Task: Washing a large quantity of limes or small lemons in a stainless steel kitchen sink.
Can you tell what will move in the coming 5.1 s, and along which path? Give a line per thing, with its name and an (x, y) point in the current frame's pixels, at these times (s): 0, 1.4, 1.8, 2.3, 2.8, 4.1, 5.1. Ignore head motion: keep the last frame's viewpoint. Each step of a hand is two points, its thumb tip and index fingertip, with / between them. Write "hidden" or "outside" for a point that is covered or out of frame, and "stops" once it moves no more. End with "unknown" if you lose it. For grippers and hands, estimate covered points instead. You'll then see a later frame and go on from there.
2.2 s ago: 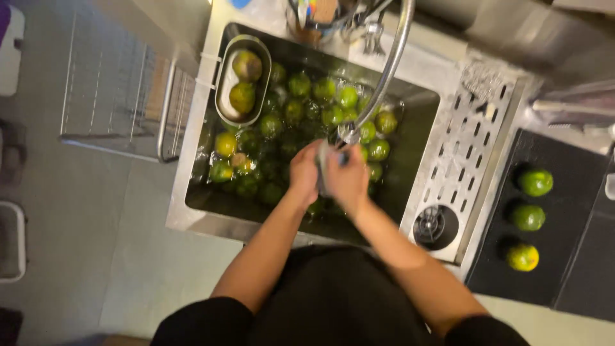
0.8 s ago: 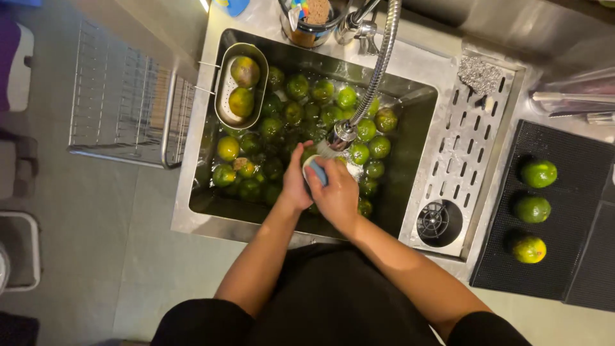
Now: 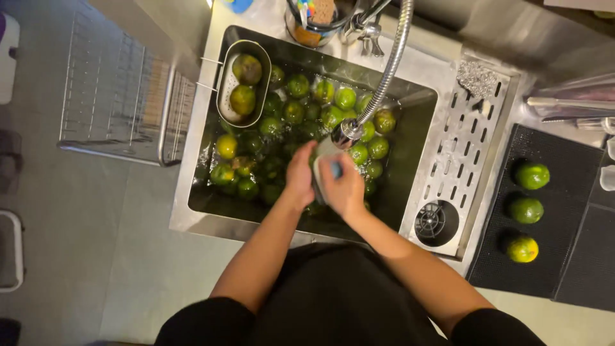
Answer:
blue and white scrub brush: (327, 173) (464, 185) (464, 185) (464, 185) (464, 185) (468, 169) (320, 164)
large green lime: (316, 165) (530, 195) (585, 196) (564, 162) stops
half-yellow, half-green lime: hidden hidden hidden hidden hidden (335, 162) (309, 167)
bright green lime: (531, 176) (531, 176) (531, 176) (535, 172) (534, 151) stops
left hand: (309, 146)/(317, 140) (339, 172)/(336, 160) (315, 178)/(313, 169) (325, 187)/(323, 179) (322, 191)/(315, 175) (349, 175)/(337, 146) (299, 146)/(317, 145)
right hand: (327, 159)/(332, 157) (534, 197)/(582, 197) (590, 190)/outside (544, 172)/(588, 174) (529, 179)/(582, 165) (445, 179)/(479, 161) (320, 148)/(327, 144)

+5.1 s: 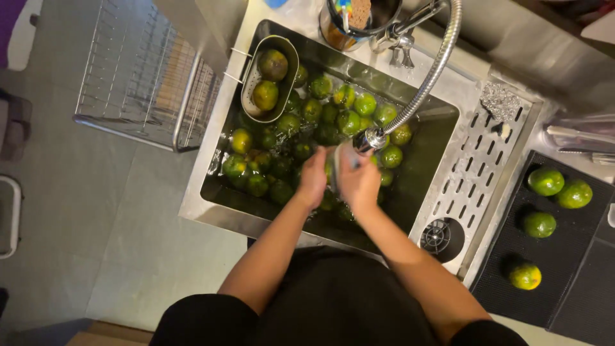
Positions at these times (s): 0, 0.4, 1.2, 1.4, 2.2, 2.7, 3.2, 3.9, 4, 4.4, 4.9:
blue and white scrub brush: (340, 169) (345, 168) (354, 166) (363, 161) (340, 181) (366, 186) (360, 171) (468, 194) (470, 200) (477, 200) (477, 200)
half-yellow, half-green lime: (328, 170) (331, 171) (338, 171) (339, 168) (330, 159) (323, 164) (335, 175) (346, 175) (349, 183) (420, 215) (591, 226)
left hand: (321, 149)/(338, 149) (327, 149)/(335, 143) (334, 150)/(345, 151) (334, 150)/(342, 149) (328, 147)/(339, 151) (316, 148)/(325, 139) (334, 156)/(343, 158) (354, 163)/(360, 163) (357, 169)/(368, 173) (394, 189)/(395, 214) (332, 192)/(332, 193)
right hand: (345, 153)/(351, 150) (343, 156)/(351, 150) (356, 158)/(362, 153) (367, 153)/(364, 149) (349, 165)/(356, 163) (373, 171)/(373, 165) (365, 157)/(362, 153) (476, 191)/(512, 189) (449, 197)/(487, 185) (437, 234)/(479, 214) (605, 236)/outside

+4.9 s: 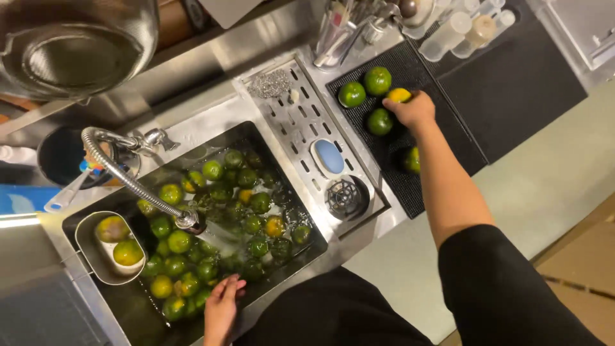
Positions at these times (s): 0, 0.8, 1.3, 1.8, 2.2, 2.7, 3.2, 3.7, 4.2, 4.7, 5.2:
blue and white scrub brush: (328, 158) (328, 158) (328, 158) (323, 174) (293, 187) (220, 253) (226, 251) (256, 236) (238, 240) (251, 241) (209, 261)
half-yellow, half-green lime: (399, 97) (383, 114) stops
dark olive-green lime: hidden hidden hidden hidden (198, 274) (208, 272) (218, 263) (227, 254) (228, 265) (206, 260) (214, 261)
mottled yellow-green lime: (413, 160) (402, 141) (387, 147) stops
left hand: (232, 281)/(238, 278) (232, 294)/(227, 287) (237, 233)/(215, 217) (248, 235)/(234, 229) (168, 274)/(185, 261) (177, 272)/(187, 264) (188, 264)/(197, 258) (198, 254)/(210, 244) (204, 261)/(211, 251) (179, 261)/(191, 250) (179, 250)/(197, 239)
right hand: (386, 108)/(415, 98) (384, 158)/(418, 133) (329, 228)/(335, 208) (301, 193)/(305, 165) (265, 205)/(263, 182) (174, 251)/(189, 259) (187, 256)/(196, 249) (223, 232)/(229, 229) (205, 235)/(213, 231) (222, 236)/(226, 231) (184, 260)/(190, 250)

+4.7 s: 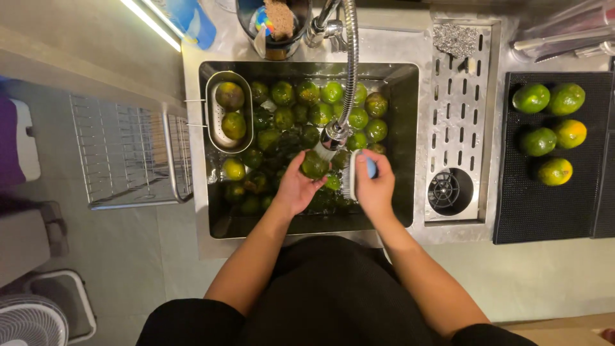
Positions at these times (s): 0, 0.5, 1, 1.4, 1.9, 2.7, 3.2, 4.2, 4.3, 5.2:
blue and white scrub brush: (361, 173) (328, 171) (347, 155) (362, 179) (322, 175) (459, 153) (465, 157) stops
dark olive-green lime: (314, 164) (318, 168) (321, 172) (316, 166) (328, 167) (349, 169) (380, 182) (528, 187) stops
flexible chrome faucet sprayer: (334, 136) (334, 136) (334, 136) (334, 136) (334, 136) (334, 136) (334, 136) (341, 119) (341, 118) (336, 130)
left hand: (302, 154)/(315, 150) (309, 145)/(323, 143) (308, 156)/(322, 154) (300, 151)/(309, 149) (303, 153)/(316, 154) (366, 185)/(363, 158) (395, 210)/(402, 162) (366, 127)/(356, 111) (366, 128)/(355, 110) (354, 190)/(355, 165)
right hand: (360, 158)/(362, 155) (327, 162)/(335, 156) (345, 141)/(351, 143) (359, 164)/(359, 163) (316, 164)/(321, 155) (457, 148)/(482, 142) (397, 205)/(413, 175) (508, 201)/(547, 208) (496, 199)/(534, 203) (443, 256)/(453, 246)

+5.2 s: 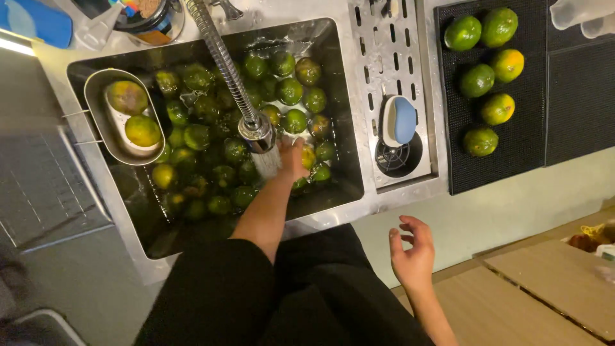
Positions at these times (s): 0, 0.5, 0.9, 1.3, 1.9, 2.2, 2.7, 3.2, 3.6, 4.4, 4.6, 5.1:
blue and white scrub brush: (400, 121) (387, 118) (260, 187) (230, 197) (280, 155) (254, 168) (244, 189) (213, 199) (239, 180) (302, 180) (278, 181) (282, 151)
mostly yellow lime: (306, 157) (266, 176) (235, 185) (231, 192) (224, 203) (229, 184) (224, 182) (225, 195) (227, 207) (246, 185) (250, 190) (249, 190)
left hand: (307, 175)/(302, 148) (259, 170)/(268, 149) (228, 165)/(243, 161) (210, 184)/(220, 173) (220, 184)/(233, 179) (222, 165)/(230, 160) (220, 165)/(228, 156) (208, 181)/(216, 170) (220, 184)/(227, 172) (240, 169)/(259, 157) (246, 159)/(262, 156) (247, 165)/(263, 151)
right hand: (395, 232)/(403, 220) (380, 120)/(405, 96) (249, 187)/(256, 169) (216, 182)/(225, 173) (266, 154)/(276, 139) (235, 174)/(237, 114) (225, 188)/(225, 155) (192, 201)/(193, 187) (220, 170)/(227, 165) (304, 165)/(303, 164) (268, 175)/(277, 165) (269, 137)/(280, 135)

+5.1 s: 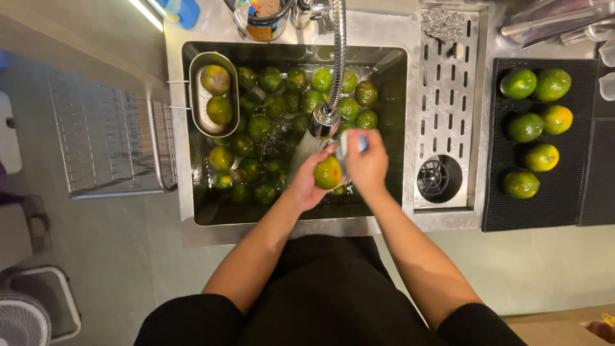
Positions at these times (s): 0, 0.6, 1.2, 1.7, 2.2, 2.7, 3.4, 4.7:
blue and white scrub brush: (352, 152) (444, 139) (442, 150) (442, 150) (442, 150) (442, 150) (448, 144) (309, 160)
mostly yellow lime: (329, 172) (313, 156) (326, 165) (319, 170) (477, 172) (564, 205) (566, 193) (566, 193)
green lime: hidden hidden hidden hidden hidden (348, 161) (319, 159) (301, 177)
left hand: (323, 155)/(336, 147) (297, 135)/(321, 141) (313, 143)/(330, 148) (304, 147)/(323, 150) (323, 151)/(324, 137) (359, 174)/(342, 149) (303, 148)/(318, 144) (292, 159)/(296, 151)
right hand: (352, 134)/(359, 135) (439, 132)/(463, 123) (328, 185)/(335, 165) (316, 185)/(328, 161) (479, 171)/(486, 154) (552, 199)/(581, 209) (444, 142)/(463, 134) (298, 140)/(302, 141)

